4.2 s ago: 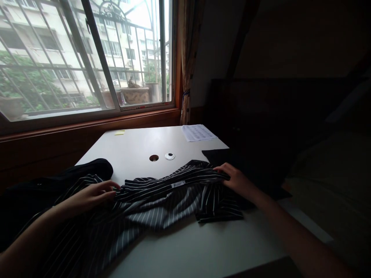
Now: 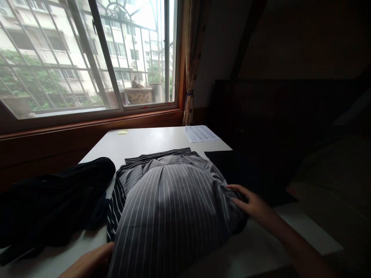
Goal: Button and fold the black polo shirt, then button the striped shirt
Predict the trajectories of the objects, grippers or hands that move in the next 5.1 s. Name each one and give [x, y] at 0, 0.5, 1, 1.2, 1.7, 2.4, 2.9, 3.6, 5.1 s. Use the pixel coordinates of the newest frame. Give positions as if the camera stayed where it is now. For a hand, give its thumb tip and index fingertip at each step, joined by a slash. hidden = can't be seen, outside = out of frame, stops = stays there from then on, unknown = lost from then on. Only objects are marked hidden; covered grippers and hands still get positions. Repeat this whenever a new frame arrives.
black striped shirt: [173, 208] [192, 212] [185, 212] [180, 211] [176, 207] [172, 201] [168, 201] [168, 199] [178, 198]
right hand: [233, 197]/[227, 187] [264, 176]/[259, 169] [223, 165]/[222, 164] [210, 161]/[210, 160] [207, 162]/[208, 162] [196, 147]/[196, 151] [183, 160]/[179, 154] [185, 151]/[183, 152] [185, 164]/[184, 165]

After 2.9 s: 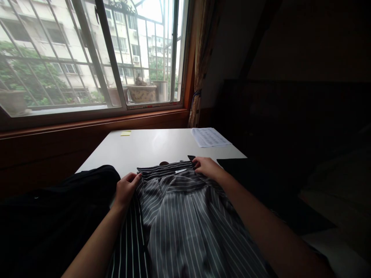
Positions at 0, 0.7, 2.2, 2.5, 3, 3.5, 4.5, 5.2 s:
black striped shirt: [183, 222] [185, 224] [195, 221] [195, 222] [196, 223] [197, 224] [197, 228] [191, 228]
left hand: [142, 175]/[141, 180] [155, 175]/[156, 175] [178, 198]/[185, 193] [178, 197]/[184, 194] [178, 197]/[184, 193] [180, 201]/[184, 189] [169, 194]/[170, 185] [140, 177]/[142, 167]
right hand: [196, 171]/[192, 164] [201, 163]/[198, 163] [200, 177]/[198, 177] [203, 175]/[201, 175] [207, 174]/[207, 175] [218, 173]/[215, 166] [211, 174]/[211, 174] [213, 172]/[210, 167]

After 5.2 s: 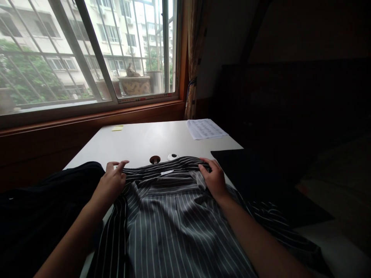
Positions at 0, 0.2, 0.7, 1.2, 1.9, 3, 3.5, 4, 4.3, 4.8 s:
black striped shirt: [176, 224] [176, 224] [175, 224] [174, 224] [176, 226] [184, 226] [182, 218] stops
left hand: [124, 173]/[127, 162] [126, 179]/[128, 172] [115, 173]/[113, 172] [109, 168]/[110, 164] [133, 164]/[130, 170] [167, 182]/[171, 176] [167, 181]/[171, 178] [167, 181]/[169, 179] [170, 182]/[170, 180] [170, 184]/[169, 182]
right hand: [202, 165]/[200, 159] [203, 165]/[200, 159] [208, 163]/[207, 162] [213, 159]/[211, 162] [193, 157]/[196, 161] [178, 176]/[177, 176] [179, 177]/[178, 178] [179, 177]/[178, 178] [178, 174]/[177, 175] [174, 177]/[173, 179]

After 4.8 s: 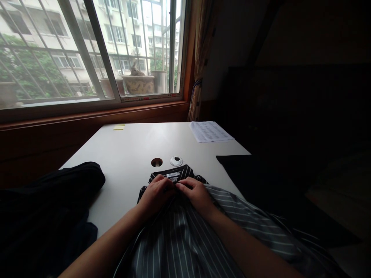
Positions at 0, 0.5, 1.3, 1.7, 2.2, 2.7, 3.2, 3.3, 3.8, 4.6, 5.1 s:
left hand: [173, 191]/[172, 189] [172, 188]/[171, 191] [172, 189]/[172, 190] [172, 190]/[173, 191] [171, 190]/[174, 191] [172, 192]/[173, 193] [171, 190]/[174, 193] [172, 190]/[174, 192] [173, 189]/[171, 187] [173, 192]/[171, 197] [172, 190]/[172, 194]
right hand: [178, 184]/[176, 186] [178, 184]/[175, 187] [178, 192]/[174, 188] [180, 192]/[176, 188] [182, 190]/[178, 188] [181, 194]/[176, 192] [180, 195]/[175, 191] [180, 193]/[176, 190] [179, 187]/[178, 185] stops

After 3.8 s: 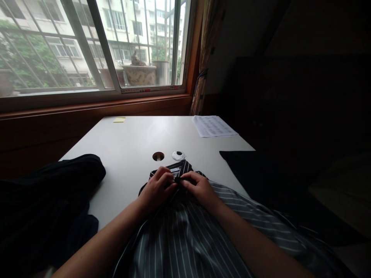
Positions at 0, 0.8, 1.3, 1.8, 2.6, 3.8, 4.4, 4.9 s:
left hand: [175, 184]/[173, 181] [176, 187]/[173, 191] [175, 184]/[175, 189] [173, 182]/[172, 188] [173, 185]/[173, 186] [174, 187]/[175, 186] [172, 184]/[172, 178] [172, 184]/[172, 175]

